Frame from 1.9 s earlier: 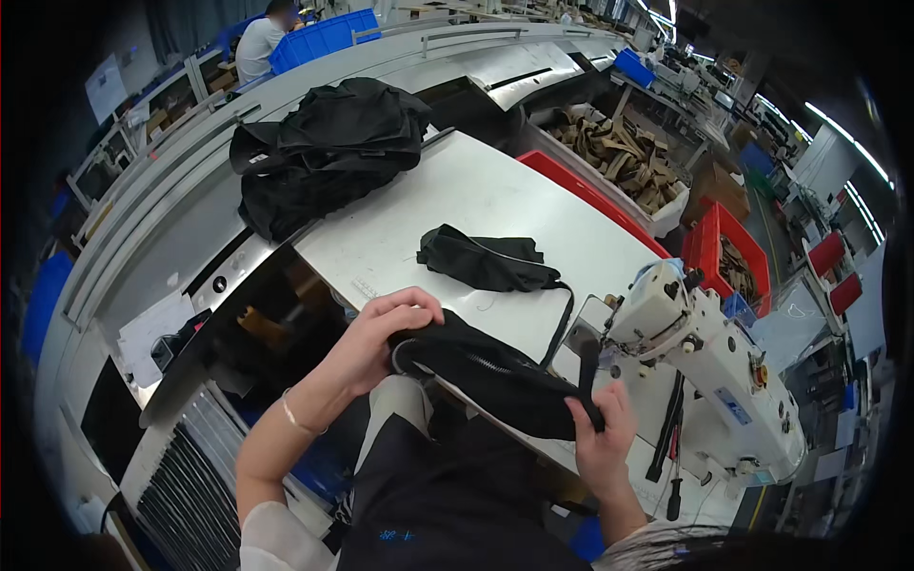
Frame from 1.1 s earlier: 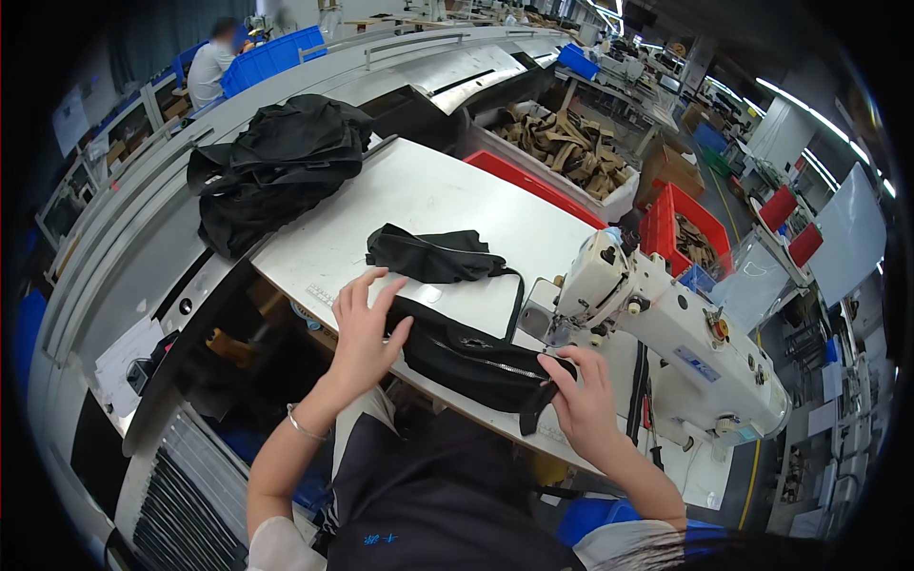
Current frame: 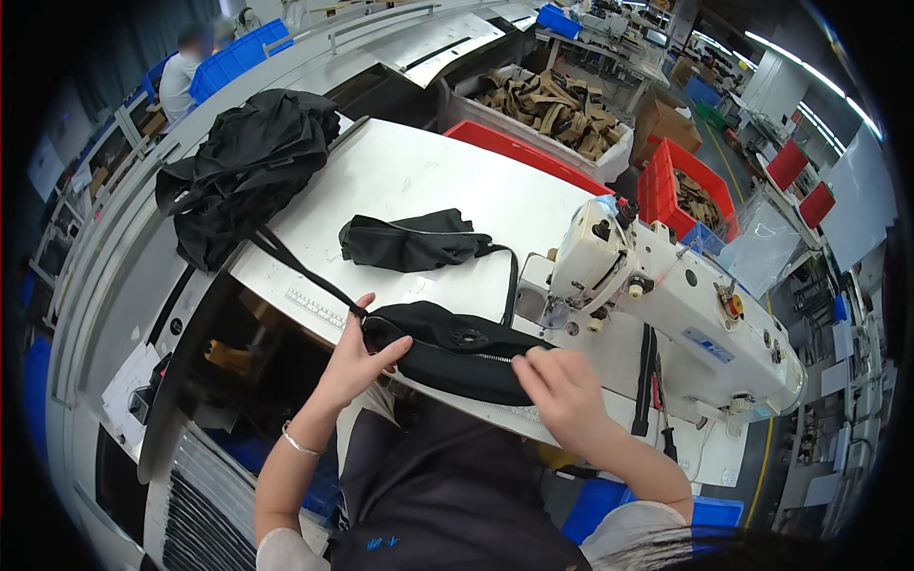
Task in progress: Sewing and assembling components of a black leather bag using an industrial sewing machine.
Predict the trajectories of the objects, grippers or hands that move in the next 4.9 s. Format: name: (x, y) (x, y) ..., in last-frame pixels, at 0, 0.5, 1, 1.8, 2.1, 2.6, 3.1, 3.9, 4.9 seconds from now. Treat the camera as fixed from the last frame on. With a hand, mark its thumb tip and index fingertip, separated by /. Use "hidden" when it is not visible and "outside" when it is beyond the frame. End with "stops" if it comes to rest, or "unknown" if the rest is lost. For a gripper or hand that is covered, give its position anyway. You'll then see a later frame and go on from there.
black zippered tool pouch with wrist loop: (454, 351) (458, 366) (464, 366) (468, 368) (469, 369) (471, 364) (472, 360) (461, 376) (460, 344)
left hand: (407, 342)/(382, 304) (399, 369)/(394, 329) (409, 373)/(399, 321) (411, 374)/(406, 315) (408, 372)/(404, 313) (418, 372)/(414, 310) (420, 323)/(433, 307) (431, 307)/(430, 252) (444, 349)/(439, 339)
right hand: (534, 383)/(526, 364) (504, 407)/(501, 331) (494, 354)/(488, 347) (493, 354)/(493, 342) (501, 351)/(496, 343) (497, 351)/(492, 342) (518, 363)/(504, 328) (424, 287)/(426, 280) (618, 297)/(604, 299)

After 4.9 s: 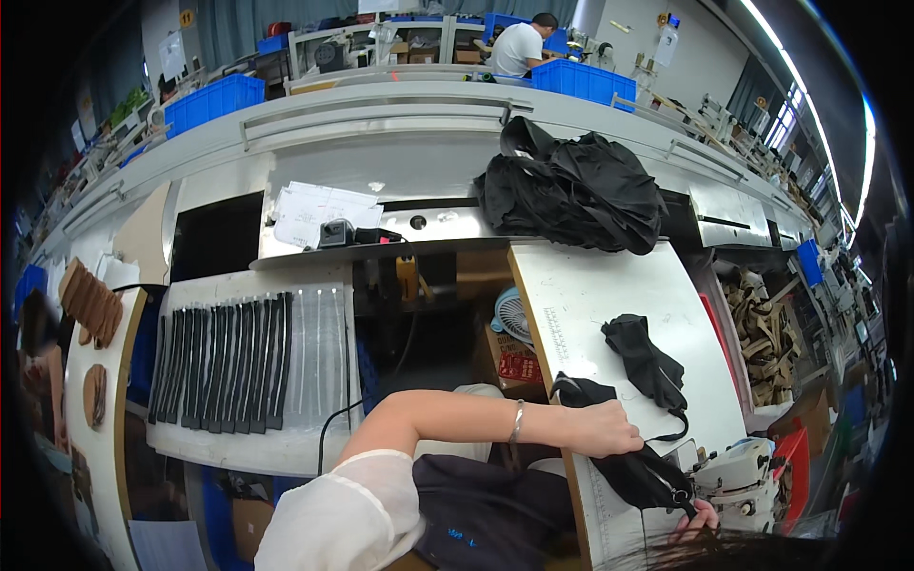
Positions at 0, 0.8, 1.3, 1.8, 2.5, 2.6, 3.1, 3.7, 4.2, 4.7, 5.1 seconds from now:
black zippered tool pouch with wrist loop: (628, 457) (439, 176) (403, 185) (450, 217) (450, 217) (450, 217) (450, 217) (450, 217) hidden hidden hidden
unfinished black bag with long zipper tail: (647, 363) (647, 363) (648, 364) (647, 355) (639, 345) stops
silver open-ended wrench: hidden (653, 550) (628, 476) (699, 504) (747, 430) (755, 430) (756, 431) (752, 426) (732, 453) (733, 452) (718, 469)
left hand: (614, 450)/(621, 442) (432, 149)/(422, 154) (438, 198)/(406, 187) (630, 418)/(649, 404) (725, 419)/(719, 432) (728, 417)/(725, 429) (730, 411)/(732, 415) (738, 407)/(744, 411) (722, 437)/(721, 446) stops
right hand: (711, 510)/(701, 505) (614, 493)/(635, 474) (604, 416)/(618, 406) (687, 527)/(707, 507) (756, 442)/(758, 424) (757, 440)/(761, 428) (761, 443)/(763, 428) (758, 434)/(754, 433) (742, 452)/(746, 453) (731, 446)/(744, 451) (718, 449)/(727, 465)

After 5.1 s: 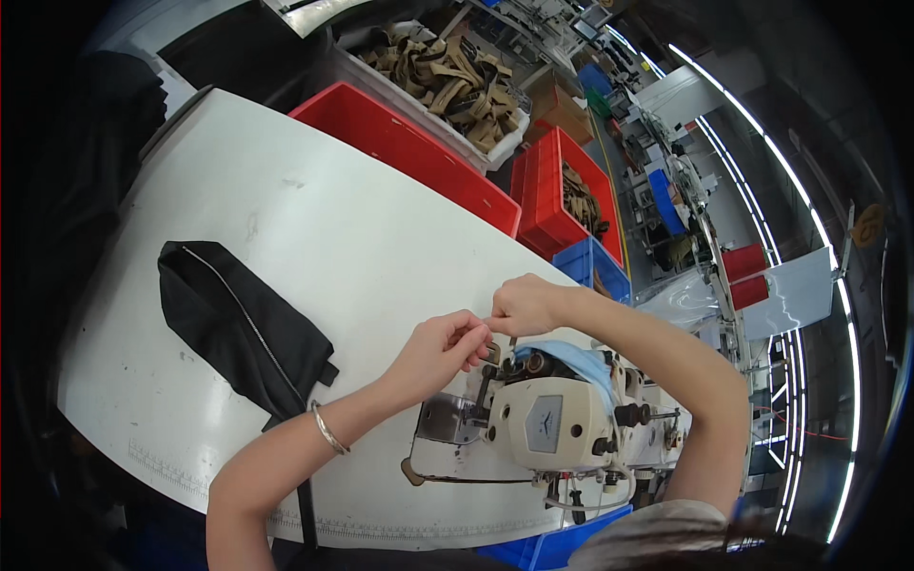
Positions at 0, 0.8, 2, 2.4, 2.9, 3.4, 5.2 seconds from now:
silver open-ended wrench: (511, 343) (574, 306) (568, 319) (567, 319) (554, 328) (531, 336) (502, 464)
left hand: (484, 330)/(489, 342) (512, 366)/(496, 363) (510, 372)/(503, 361) (513, 371)/(508, 360) (502, 365)/(511, 357) (486, 361)/(504, 353) outside
right hand: (491, 320)/(519, 320) (574, 276)/(604, 302) (567, 290)/(596, 311) (564, 288)/(598, 309) (550, 304)/(587, 312) (534, 306)/(552, 306) (623, 447)/(635, 445)

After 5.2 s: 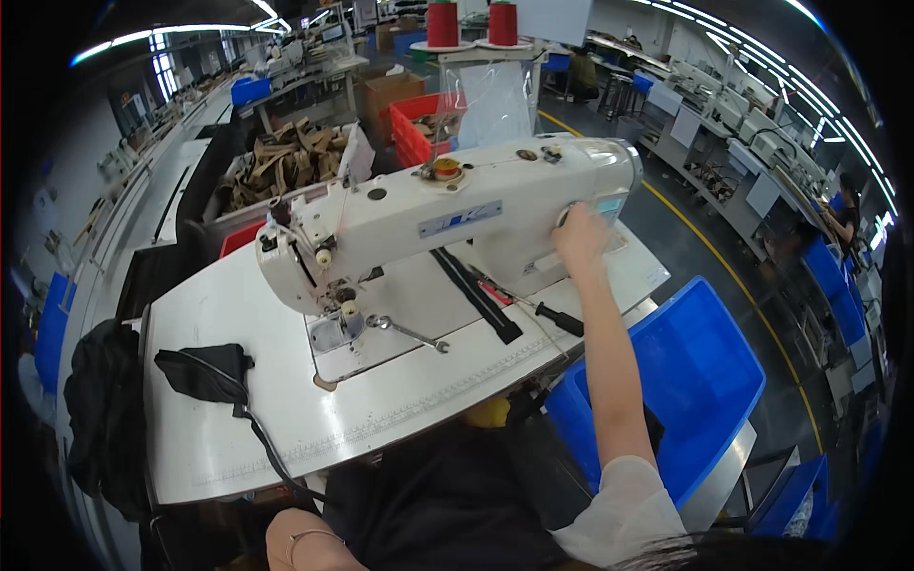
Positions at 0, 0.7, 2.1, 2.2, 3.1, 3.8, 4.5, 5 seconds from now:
unfinished black bag with long zipper tail: (207, 373) (207, 373) (251, 436) (256, 439) (257, 447) (254, 413) (260, 413) (263, 355)
left hand: outside (325, 509)/(319, 509) (265, 445)/(266, 423) (271, 448)/(273, 431) (276, 441)/(278, 431) (293, 400)/(285, 353) (300, 369)/(312, 350) (329, 301)/(328, 276)
right hand: (568, 225)/(578, 214) (580, 224)/(595, 195) (321, 433)/(327, 450) (327, 433)/(333, 447) (326, 420)/(321, 406) (313, 380)/(314, 382) (349, 404)/(320, 390) (379, 372)/(354, 360)

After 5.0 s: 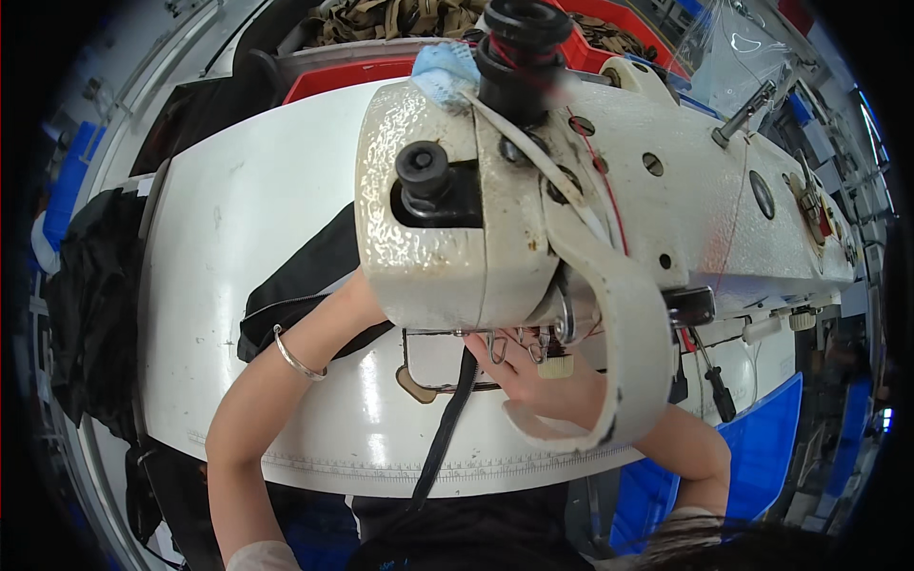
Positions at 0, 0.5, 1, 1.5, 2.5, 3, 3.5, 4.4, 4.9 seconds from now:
unfinished black bag with long zipper tail: (326, 285) (319, 287) (342, 294) (328, 325) (314, 310) (329, 300) (307, 339) (294, 367) (280, 375)
left hand: (470, 260)/(485, 220) (477, 253)/(482, 213) (302, 328)/(298, 317) (281, 420)/(309, 419) (354, 352)/(365, 339) (412, 344)/(413, 328) (413, 364)/(428, 343) (422, 375)/(434, 350) (434, 368)/(424, 338)
right hand: (498, 372)/(471, 348) (495, 377)/(476, 356) (476, 424)/(443, 396) (394, 366)/(395, 317) (423, 348)/(410, 314) (490, 478)/(457, 445) (479, 375)/(469, 357) (495, 389)/(499, 387) (494, 391)/(502, 388)

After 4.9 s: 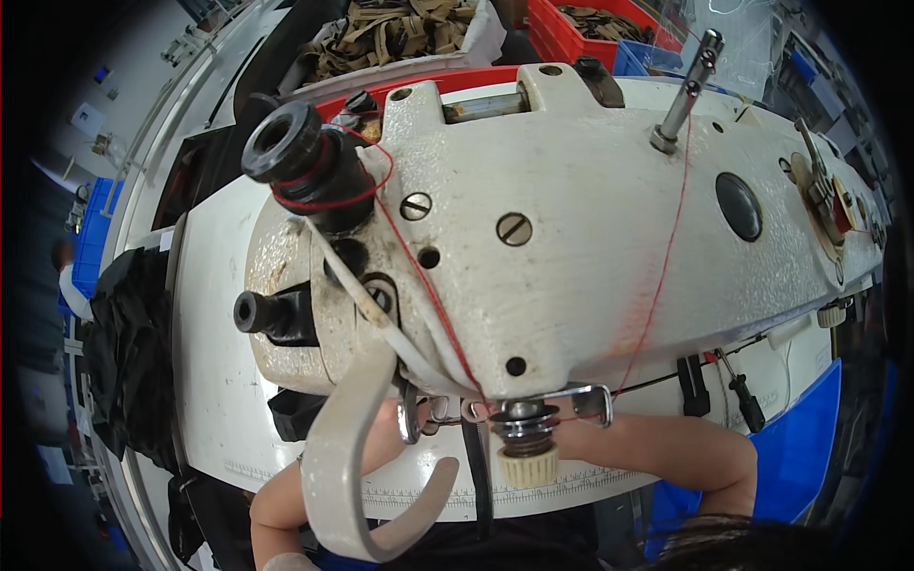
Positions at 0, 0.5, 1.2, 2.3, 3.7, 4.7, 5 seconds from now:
unfinished black bag with long zipper tail: (294, 414) (292, 417) (323, 408) (329, 378) (340, 366) (345, 358) (333, 367)
left hand: (440, 399)/(429, 370) (432, 401)/(418, 381) (445, 414)/(453, 385) (442, 390)/(454, 369) (447, 400)/(454, 382) (447, 377)/(450, 366) (443, 377)/(445, 362)
right hand: (505, 416)/(511, 414) (501, 419)/(508, 414) (504, 419)/(499, 411) (500, 400)/(473, 379) (511, 412)/(478, 381) (525, 394)/(495, 370) (498, 408)/(479, 395)

